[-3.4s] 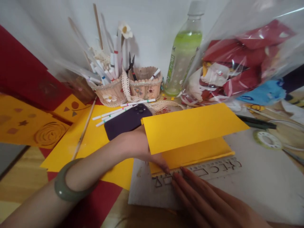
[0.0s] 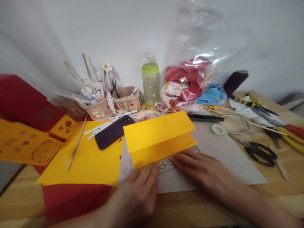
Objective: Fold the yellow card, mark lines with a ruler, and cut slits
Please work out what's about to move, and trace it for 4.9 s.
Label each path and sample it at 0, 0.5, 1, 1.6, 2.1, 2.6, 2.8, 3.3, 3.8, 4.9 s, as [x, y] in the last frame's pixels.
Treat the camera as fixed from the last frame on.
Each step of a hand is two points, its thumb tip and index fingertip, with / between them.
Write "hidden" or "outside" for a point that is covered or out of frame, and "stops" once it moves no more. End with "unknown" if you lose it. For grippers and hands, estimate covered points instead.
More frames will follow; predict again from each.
left hand: [153, 185]/[158, 175] [151, 188]/[162, 176] [142, 183]/[162, 174] [160, 187]/[158, 173] [173, 193]/[163, 174] [172, 190]/[162, 172] [168, 187]/[162, 173] [167, 181]/[163, 171] [169, 178]/[162, 169] [167, 188]/[163, 172]
right hand: [181, 168]/[171, 165] [181, 171]/[174, 168] [182, 170]/[176, 168] [183, 170]/[175, 168] [191, 171]/[174, 164] [135, 117]/[135, 122] [109, 120]/[110, 116] [111, 95]/[113, 90] [90, 86]/[93, 81] [236, 109]/[235, 121]

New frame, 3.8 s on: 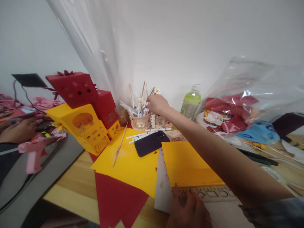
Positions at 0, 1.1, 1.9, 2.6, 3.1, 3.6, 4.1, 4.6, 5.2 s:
clear stencil ruler: [209, 193] [215, 197] [215, 197] [204, 195] [198, 193] [198, 193] [198, 192] [203, 193] [207, 193]
white craft knife: hidden hidden outside [270, 190] [230, 185] [228, 184] [228, 185] [236, 177] [265, 189]
left hand: [212, 213]/[201, 199] [210, 224]/[202, 203] [213, 225]/[202, 202] [214, 220]/[202, 201] [213, 221]/[201, 199] [211, 220]/[199, 200] [211, 220]/[200, 200] [211, 220]/[199, 199] [211, 223]/[200, 202]
right hand: [144, 104]/[145, 101] outside [297, 163]/[303, 165] [226, 176]/[219, 190] [201, 181]/[212, 188] [199, 180]/[209, 187] [199, 179]/[207, 185] [205, 169]/[217, 180] [225, 178]/[239, 187]

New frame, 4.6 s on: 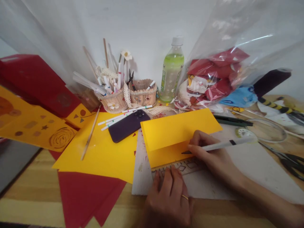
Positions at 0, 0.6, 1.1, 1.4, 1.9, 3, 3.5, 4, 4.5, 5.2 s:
clear stencil ruler: [183, 168] [186, 166] [184, 167] [185, 167] [184, 167] [202, 173] [203, 176] [208, 185] [205, 187] [205, 187]
white craft knife: [219, 146] [246, 151] [243, 154] [241, 154] [238, 154] outside outside [295, 160] outside hidden
small translucent knife cap: hidden hidden hidden hidden hidden hidden hidden [268, 134] outside outside
left hand: [190, 192]/[180, 172] [190, 195]/[181, 175] [189, 194]/[181, 174] [189, 195]/[180, 174] [189, 194]/[181, 174] [189, 198]/[186, 183] [194, 203]/[191, 184] outside/[215, 220] unknown
right hand: [187, 143]/[198, 151] [206, 147]/[220, 154] [207, 150]/[218, 155] [207, 150]/[218, 156] [208, 150]/[218, 156] outside [303, 150]/[292, 141] [273, 141]/[262, 136] outside unknown

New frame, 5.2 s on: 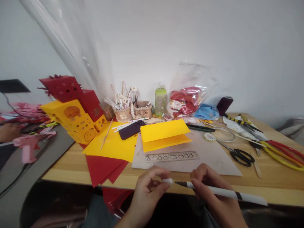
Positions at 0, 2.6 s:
left hand: [170, 181]/[171, 175] [127, 95]/[125, 90]

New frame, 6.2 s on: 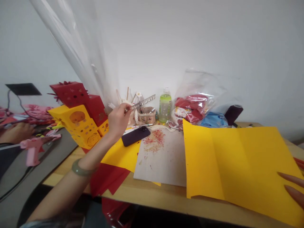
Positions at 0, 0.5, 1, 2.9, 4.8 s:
folded yellow card: hidden hidden [220, 174] [190, 161] [177, 148]
clear stencil ruler: [142, 103] hidden hidden hidden [141, 109]
left hand: [131, 110]/[131, 109] [137, 99]/[139, 102] [148, 95]/[152, 85] [152, 174]/[154, 177] unknown

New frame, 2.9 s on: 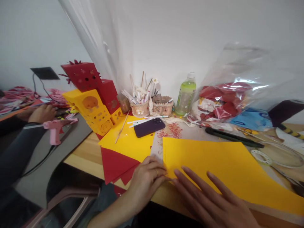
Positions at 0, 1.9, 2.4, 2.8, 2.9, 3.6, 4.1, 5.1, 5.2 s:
folded yellow card: [219, 168] [194, 144] [194, 144] [194, 144] [196, 146] [204, 153] [207, 154] [212, 151] [212, 154]

